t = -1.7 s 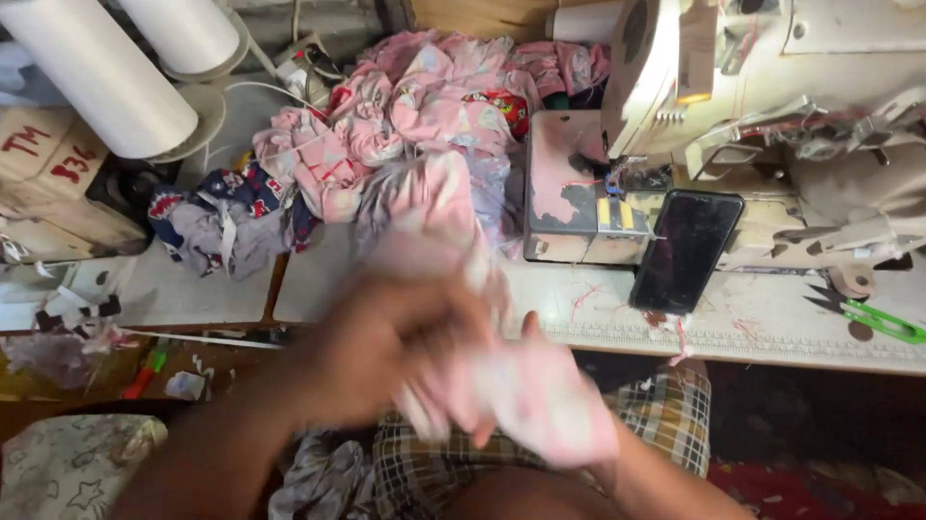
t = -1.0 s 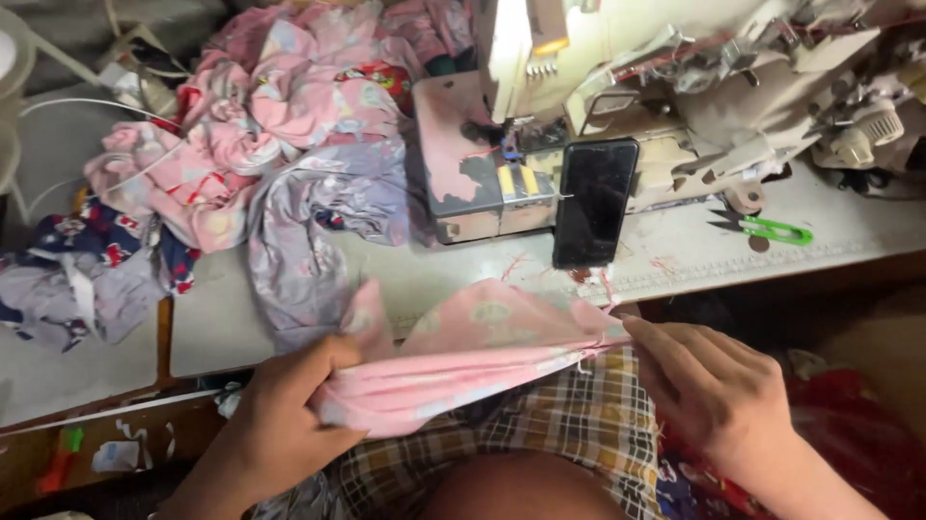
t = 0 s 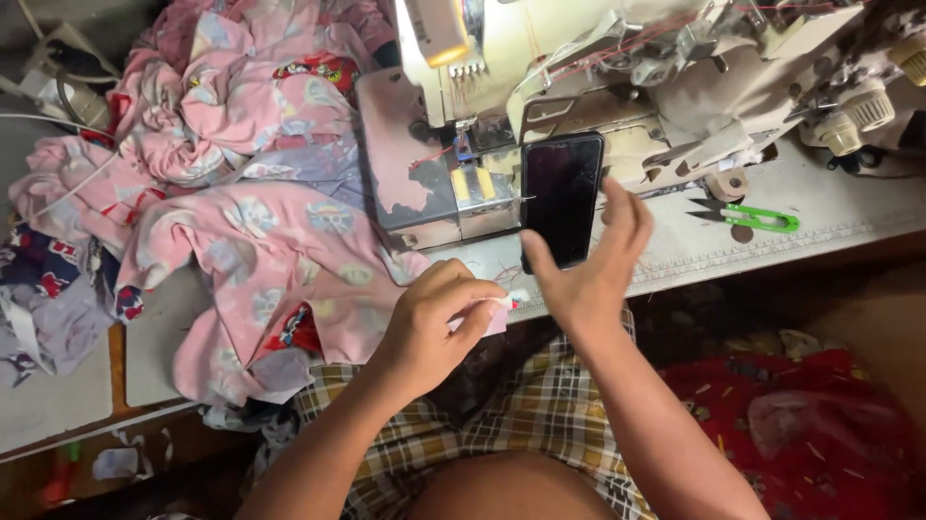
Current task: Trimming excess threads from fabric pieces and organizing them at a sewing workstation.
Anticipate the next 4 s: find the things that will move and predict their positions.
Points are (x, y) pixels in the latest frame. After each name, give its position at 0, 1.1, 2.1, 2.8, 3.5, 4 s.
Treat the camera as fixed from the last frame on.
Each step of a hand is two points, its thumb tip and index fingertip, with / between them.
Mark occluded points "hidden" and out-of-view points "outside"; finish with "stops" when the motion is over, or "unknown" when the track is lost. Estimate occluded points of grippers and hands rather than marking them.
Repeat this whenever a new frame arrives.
green thread snips: (750, 217) hidden (711, 256) (804, 211) stops
left hand: (500, 303)/(508, 300) (501, 293)/(503, 289) (504, 324)/(506, 319) (500, 394)/(463, 387) (392, 387)/(393, 375) (402, 382)/(383, 374)
right hand: (538, 229)/(612, 180) (727, 218)/(722, 214) (665, 236)/(675, 232) (501, 383)/(498, 372) (478, 365)/(462, 345) (464, 411)/(450, 383)

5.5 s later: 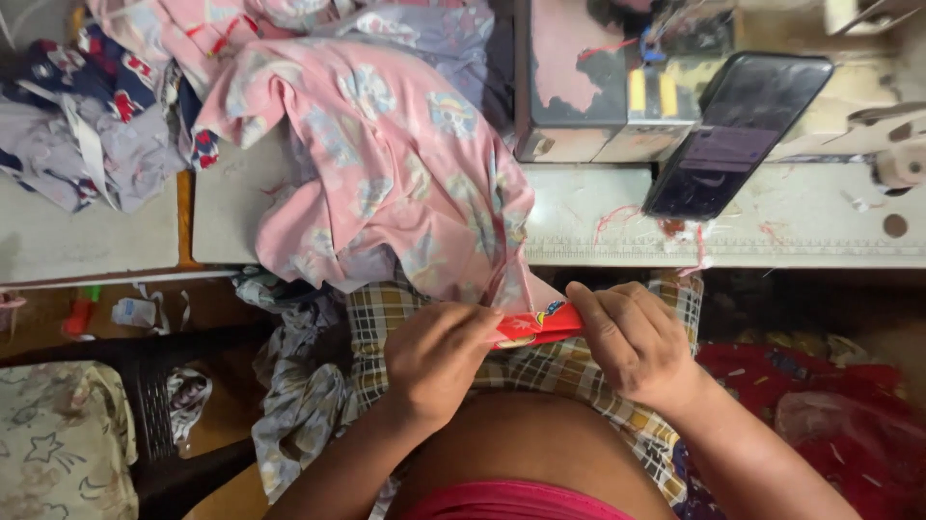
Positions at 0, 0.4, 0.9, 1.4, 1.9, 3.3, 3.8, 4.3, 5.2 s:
pink printed garment with red cuffs: (391, 173) (402, 98) (413, 99) (397, 96) (390, 93) (467, 140) (408, 150) (408, 86) (404, 43)
left hand: (492, 323)/(505, 307) outside/(621, 3) (630, 18)/(631, 1) outside outside (600, 28)/(576, 5) (638, 120)/(630, 94) (612, 150)/(605, 122) (651, 138)/(638, 131)
right hand: (590, 308)/(568, 289) (629, 158)/(596, 206) (645, 157)/(613, 201) (637, 169)/(618, 201) (648, 140)/(613, 185) (694, 103)/(639, 66) (615, 157)/(616, 159) (606, 234)/(602, 219) (621, 179)/(625, 156)

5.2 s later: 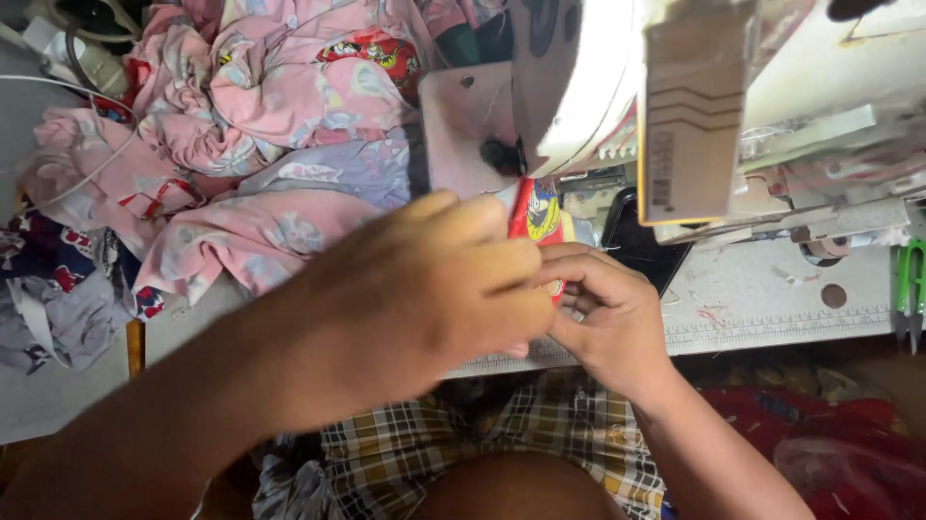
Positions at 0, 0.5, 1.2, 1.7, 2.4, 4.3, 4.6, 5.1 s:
pink printed garment with red cuffs: (282, 238) (260, 258) (294, 247) (299, 250) (323, 267) (301, 267) (328, 249) (276, 298)
green thread snips: (910, 286) (910, 286) (910, 286) (910, 286) (910, 286) (910, 286) (909, 284) (850, 307)
left hand: (519, 304)/(498, 309) (514, 307)/(472, 291) (502, 263)/(498, 263) (510, 282)/(513, 290) (552, 307)/(527, 351) (502, 146)/(486, 129) (405, 68)/(397, 52) (475, 265)/(433, 240)
right hand: (528, 303)/(528, 281) (523, 307)/(517, 276) (521, 347)/(526, 320) (524, 318)/(534, 303) (536, 297)/(543, 284) outside (862, 299)/(904, 282) (881, 323)/(870, 305)

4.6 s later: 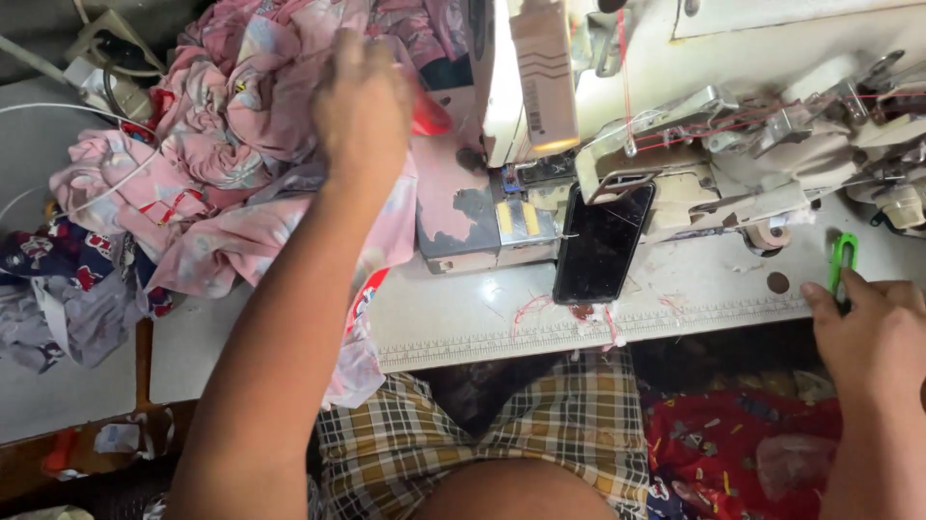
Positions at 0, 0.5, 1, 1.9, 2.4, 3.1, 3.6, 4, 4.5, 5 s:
pink printed garment with red cuffs: (326, 246) (287, 273) (298, 264) (296, 268) (297, 279) (305, 282) (299, 280) (304, 278) (302, 276) (319, 287)
green thread snips: (842, 266) (795, 292) (515, 256) (525, 278) (522, 320) (503, 313) (532, 310) (538, 317) (528, 319) (675, 277)
left hand: (394, 88)/(387, 75) (453, 244)/(417, 222) (406, 240)/(396, 256) (426, 299)/(421, 313) (453, 294)/(463, 290) (464, 302)/(469, 296) (464, 302)/(466, 286) (477, 292)/(486, 287) (479, 294)/(485, 292) (397, 390)/(392, 396)
right hand: (812, 288)/(848, 271) (831, 310)/(822, 295) (528, 268)/(528, 221) (495, 279)/(488, 279) (506, 315)/(515, 284) (489, 308)/(496, 297) (514, 294)/(492, 294) (514, 305)/(498, 312) (502, 312)/(521, 279) (699, 280)/(688, 260)

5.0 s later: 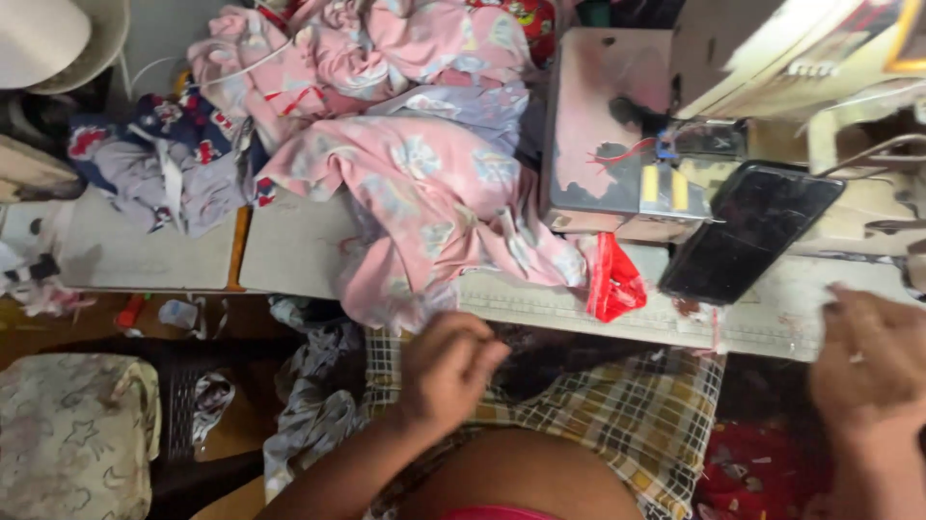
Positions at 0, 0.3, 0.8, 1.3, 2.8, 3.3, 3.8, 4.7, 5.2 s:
pink printed garment with red cuffs: (434, 217) (435, 211) (459, 277) (490, 332) (462, 216) (491, 210) (488, 216) (474, 229) (466, 234)
green thread snips: (815, 300) (893, 299) (893, 299) (893, 299) (893, 299) (835, 337) (709, 357) (883, 293) (898, 295)
left hand: (491, 340)/(478, 345) (342, 275)/(342, 280) (276, 258)/(318, 261) (560, 426)/(568, 422) (649, 333)/(640, 330) (646, 322)/(646, 323) (653, 336)/(665, 331) (641, 338)/(653, 332) (632, 364)/(633, 352)
right hand: (846, 311)/(836, 286) (760, 319)/(745, 309) (447, 406)/(467, 335) (617, 421)/(616, 387) (770, 328)/(774, 319) (809, 331)/(805, 329) (665, 353)/(675, 322) (866, 291)/(874, 274) (605, 371)/(604, 374)

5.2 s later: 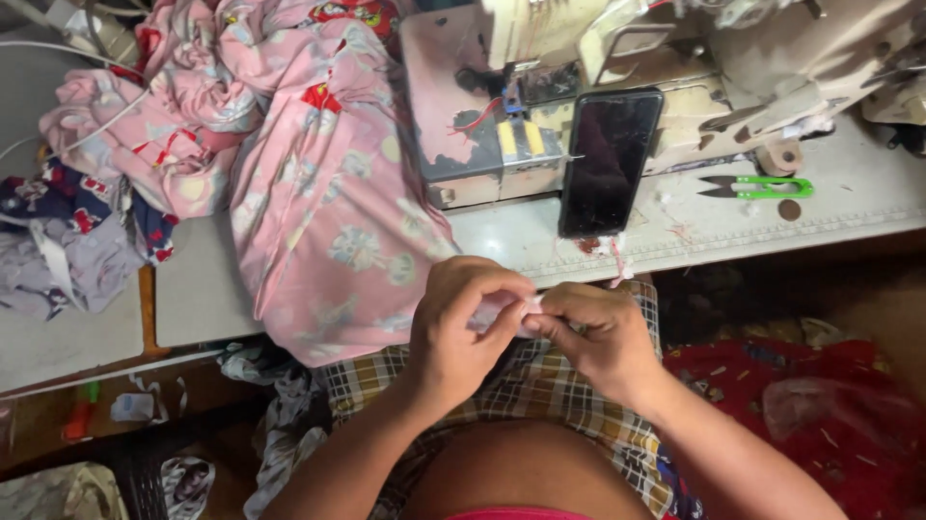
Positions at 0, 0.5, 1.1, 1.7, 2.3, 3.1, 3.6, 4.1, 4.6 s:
pink printed garment with red cuffs: (340, 224) (343, 225) (340, 230) (340, 224) (313, 221) (366, 167) (362, 163) (370, 165) (384, 170)
left hand: (532, 304)/(527, 291) (434, 308)/(444, 320) (440, 329)/(459, 315) (436, 324)/(452, 310) (412, 269)/(429, 261) (504, 60)/(497, 62) (496, 62)/(495, 60) (482, 30)/(482, 28) (469, 71)/(469, 64)
right hand: (521, 321)/(522, 324) (537, 305)/(535, 333) (506, 342)/(501, 314) (516, 325)/(500, 299) (501, 295)/(495, 278) (533, 180)/(515, 205) (529, 188)/(520, 214) (529, 167)/(516, 210) (514, 128)/(525, 113)

